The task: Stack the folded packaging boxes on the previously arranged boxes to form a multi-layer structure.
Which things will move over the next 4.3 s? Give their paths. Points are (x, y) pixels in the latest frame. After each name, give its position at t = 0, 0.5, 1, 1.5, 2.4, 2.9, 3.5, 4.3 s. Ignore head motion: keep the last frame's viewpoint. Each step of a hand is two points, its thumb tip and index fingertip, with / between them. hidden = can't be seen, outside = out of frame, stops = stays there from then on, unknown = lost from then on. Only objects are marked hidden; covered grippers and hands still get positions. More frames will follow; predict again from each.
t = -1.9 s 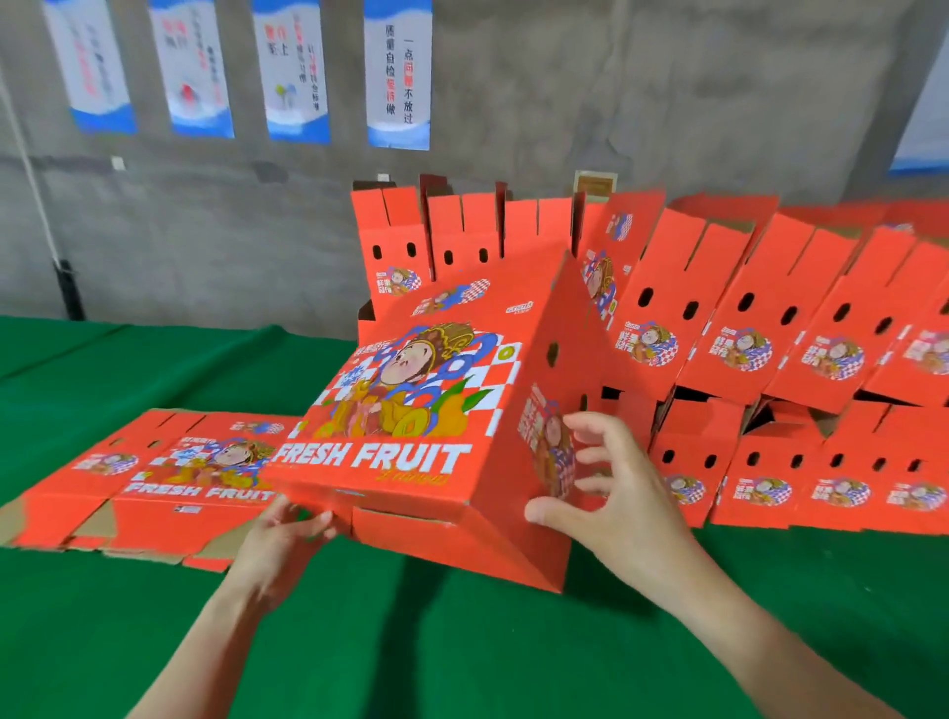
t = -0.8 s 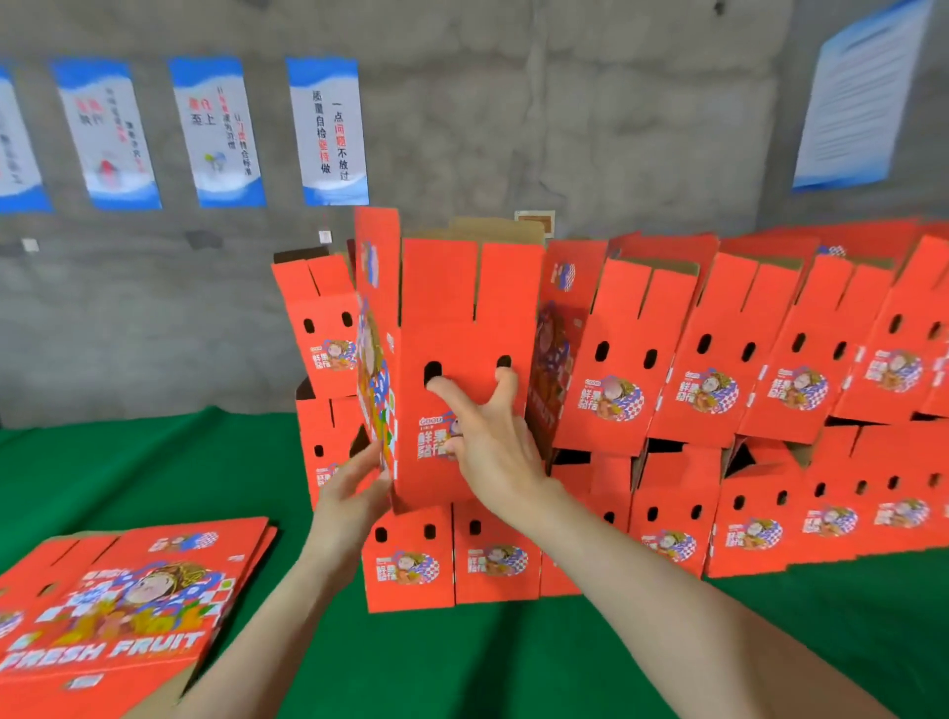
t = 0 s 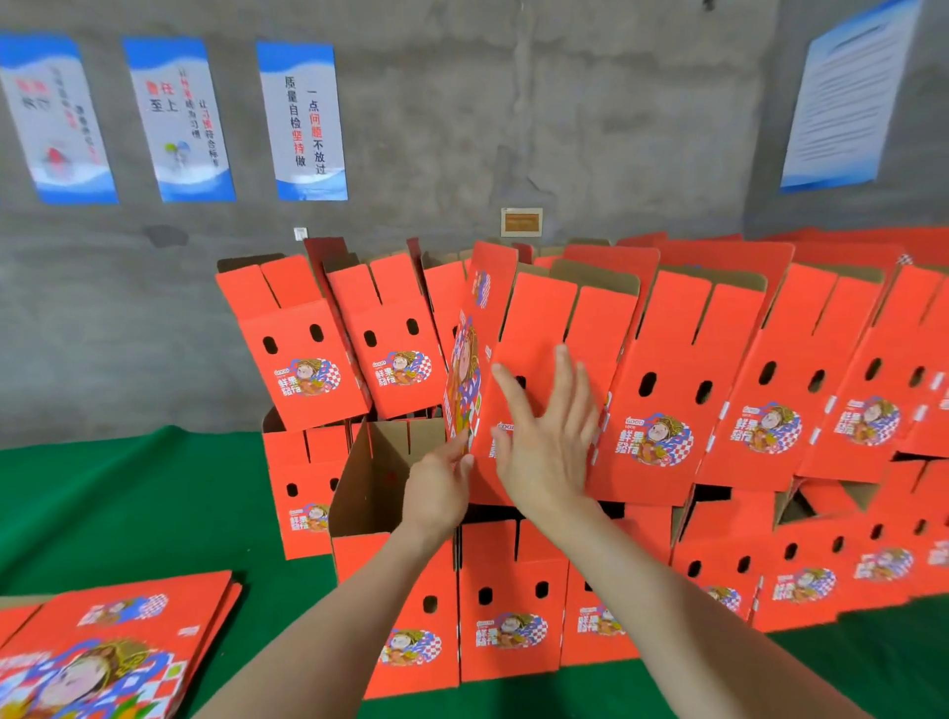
red Fresh Fruit cardboard box: (96, 660) (96, 660) (96, 660) outside outside (38, 690) outside (365, 713)
left hand: (467, 452)/(471, 426) (358, 529)/(373, 495) (7, 657)/(27, 662) outside outside/(24, 709) outside (88, 597)/(88, 573) (320, 621)/(281, 631)
right hand: (498, 434)/(499, 363) (489, 425)/(472, 381) (252, 491)/(251, 475) (140, 630)/(155, 617) (194, 628)/(215, 585) (236, 584)/(251, 583) (327, 555)/(337, 519) (587, 558)/(622, 514)

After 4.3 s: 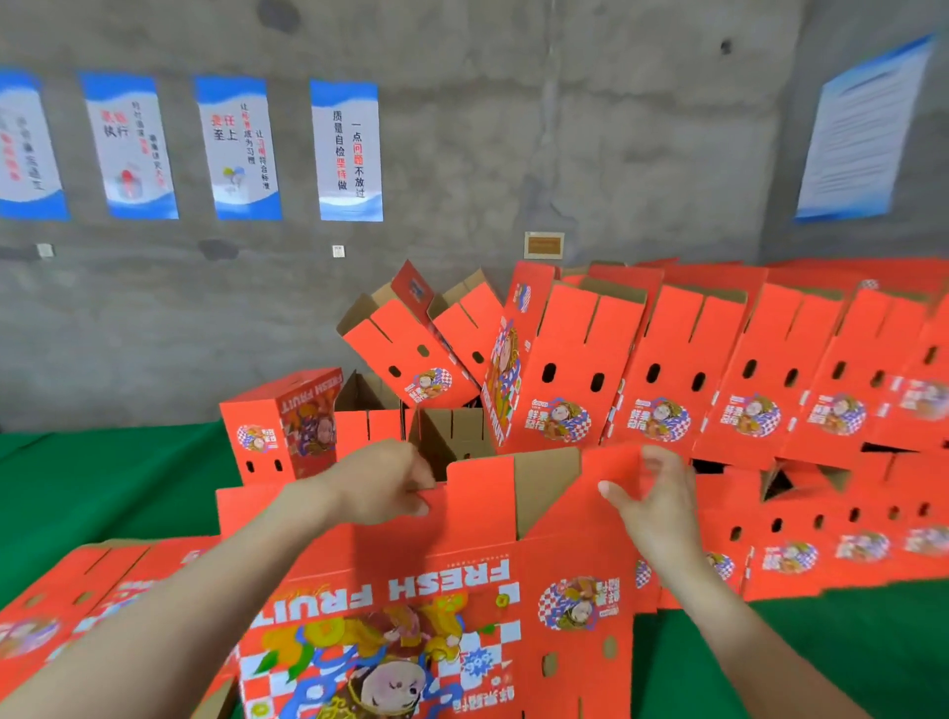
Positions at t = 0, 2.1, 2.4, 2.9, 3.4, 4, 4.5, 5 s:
red Fresh Fruit cardboard box: (437, 600) (514, 653) (551, 683) (541, 692) (539, 693) (540, 699) (537, 701) outside
left hand: (423, 509)/(402, 510) (356, 575)/(369, 577) (357, 595)/(360, 555) (410, 599)/(395, 581) (399, 628)/(372, 526) (473, 632)/(474, 540) (426, 574)/(438, 503) (430, 581)/(466, 525)
right hand: (605, 486)/(631, 458) (658, 607)/(631, 627) (688, 570)/(656, 589) (647, 583)/(675, 620) (659, 598)/(683, 498) (579, 610)/(576, 522) (629, 595)/(677, 488) (637, 602)/(633, 619)

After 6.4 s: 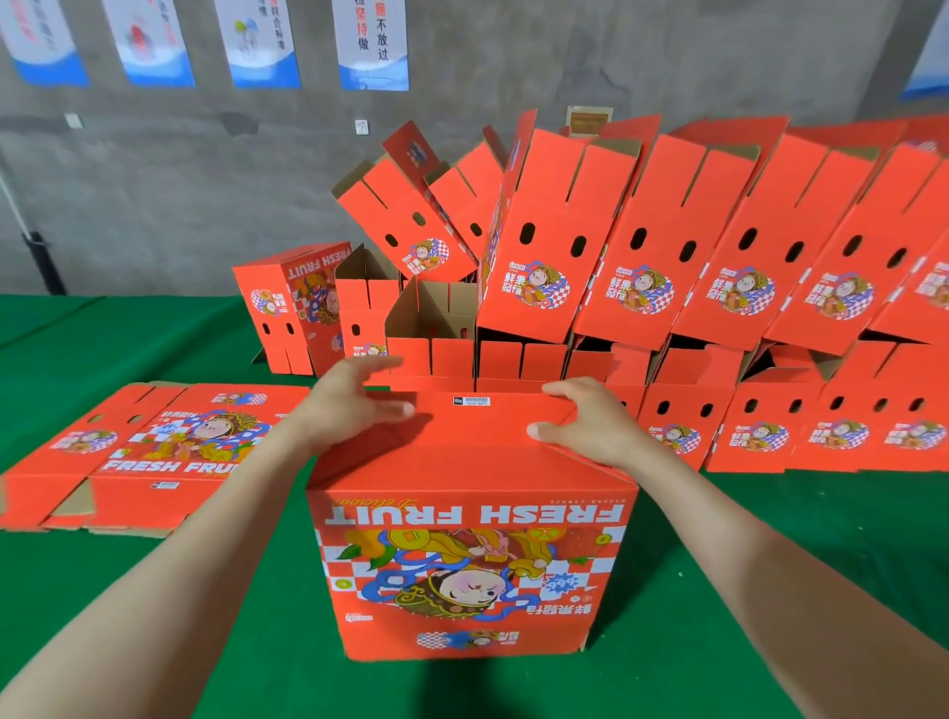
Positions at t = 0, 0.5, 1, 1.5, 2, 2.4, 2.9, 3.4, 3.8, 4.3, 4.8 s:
red Fresh Fruit cardboard box: (472, 526) (438, 482) (320, 406) (375, 261) (446, 201) (463, 229) (469, 236) (467, 245) (433, 250) (442, 238) (421, 230)
red Fresh Fruit cardboard box: (148, 449) (148, 449) (148, 449) (148, 449) (148, 449) (148, 449) (148, 449) (148, 449) (83, 410) (110, 402) (79, 377)
left hand: (414, 407)/(403, 356) (301, 417)/(310, 439) (140, 430)/(174, 423) (219, 343)/(254, 353) (310, 308)/(308, 290) (386, 288)/(380, 262) (389, 299)/(399, 274) (200, 431)/(198, 430) (192, 489)/(181, 465) (231, 500)/(216, 454) (217, 468)/(219, 473)
right hand: (526, 420)/(539, 380) (552, 441)/(558, 476) (434, 352)/(445, 313) (373, 330)/(369, 254) (419, 249)/(412, 198) (438, 268)/(426, 222) (391, 256)/(379, 219) (389, 264)/(393, 233) (350, 240)/(355, 227) (375, 244)/(372, 229) (327, 239)/(314, 218)

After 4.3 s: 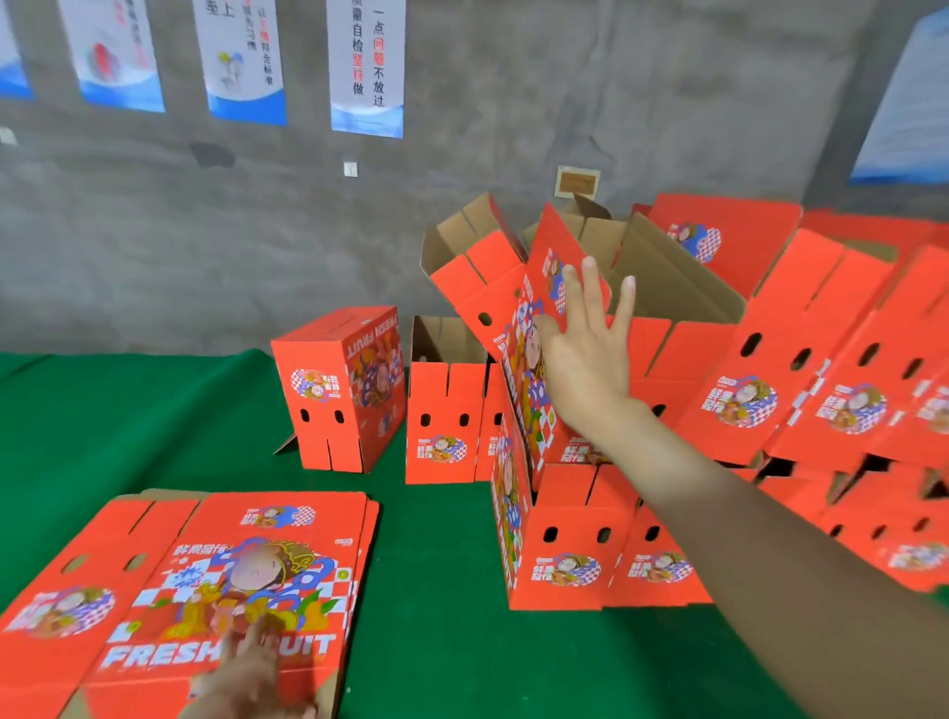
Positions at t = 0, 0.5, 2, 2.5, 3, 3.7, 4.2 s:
red Fresh Fruit cardboard box: (623, 341) (630, 339) (640, 352) stops
red Fresh Fruit cardboard box: (185, 608) (181, 610) outside hidden hidden hidden hidden
left hand: (298, 689)/(264, 609) (301, 659)/(294, 660) (471, 520)/(454, 496) (817, 631)/(820, 613) (808, 599)/(754, 659) (719, 653)/(706, 585) (798, 693)/(703, 541)
right hand: (568, 355)/(559, 333) (528, 354)/(508, 325) (726, 579)/(710, 544) (908, 624)/(947, 615) outside outside outside

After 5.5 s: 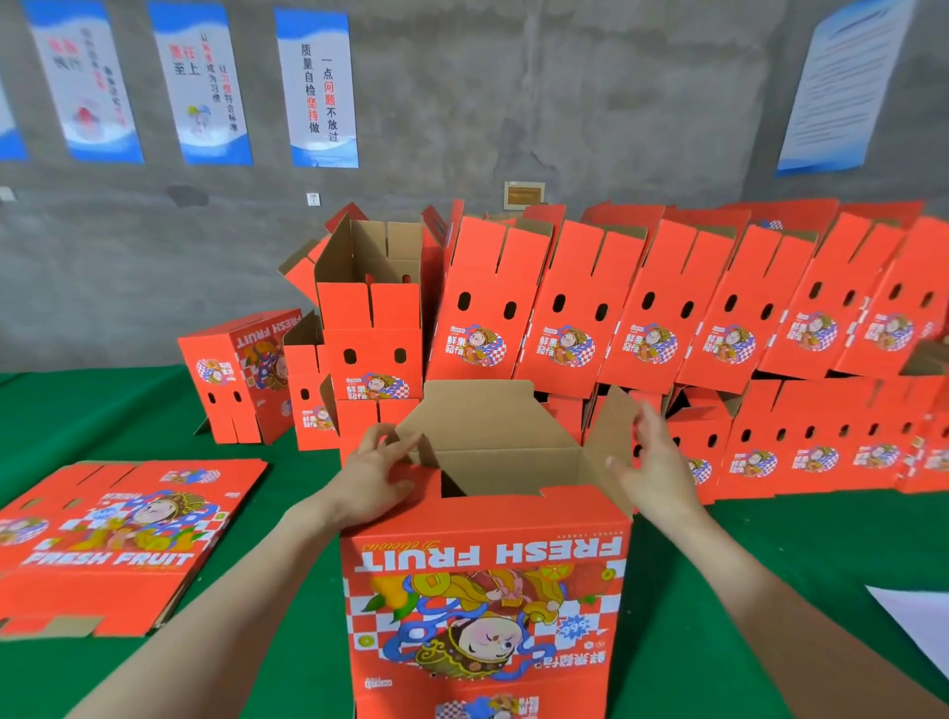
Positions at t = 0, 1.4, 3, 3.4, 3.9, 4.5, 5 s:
red Fresh Fruit cardboard box: (486, 560) (494, 592) (455, 586) (426, 561) (374, 571) (292, 519) (276, 473)
left hand: (409, 485)/(416, 430) (450, 498)/(411, 456) (307, 561)/(333, 566) (323, 580)/(329, 551) (362, 527)/(309, 498) (266, 490)/(238, 477) (211, 443)/(231, 425)
right hand: (610, 458)/(630, 400) (543, 495)/(549, 446) (600, 661)/(594, 511) (509, 658)/(522, 609) (469, 664)/(430, 635) (389, 657)/(332, 598) (321, 564)/(286, 519)

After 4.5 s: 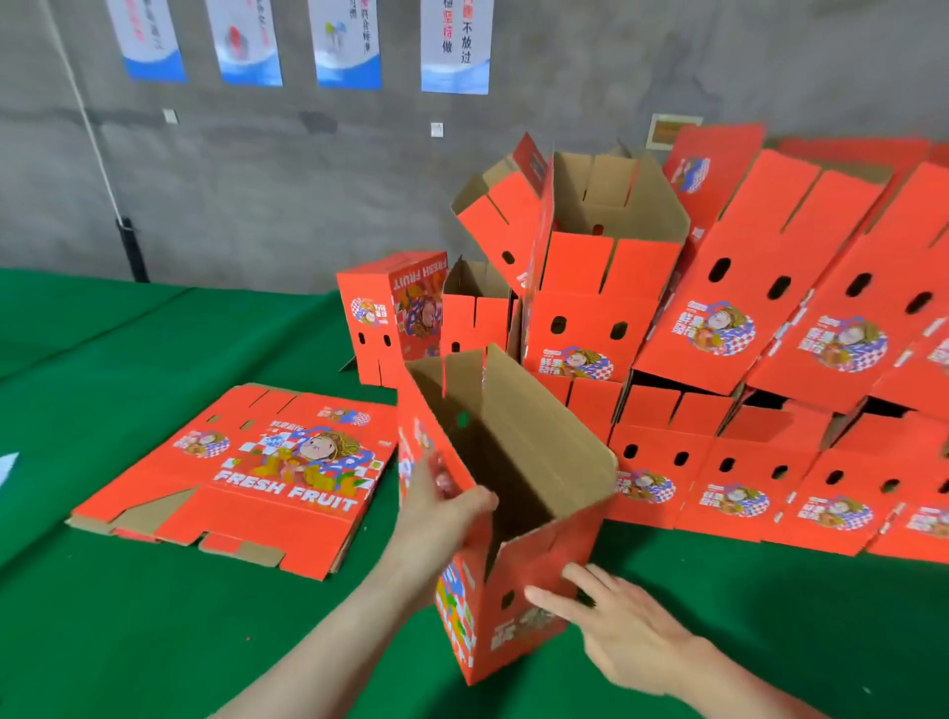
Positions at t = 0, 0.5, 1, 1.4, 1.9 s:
red Fresh Fruit cardboard box: (504, 511) (468, 446) (451, 424) (474, 398) (467, 392)
left hand: (501, 485)/(470, 465) (414, 406)/(430, 387) (407, 389)/(416, 363) (448, 356)/(459, 366) (423, 351)/(417, 346)
right hand: (595, 683)/(529, 599) (504, 550)/(470, 494) (432, 548)/(419, 471) (472, 508)/(456, 433) (460, 479)/(459, 421)

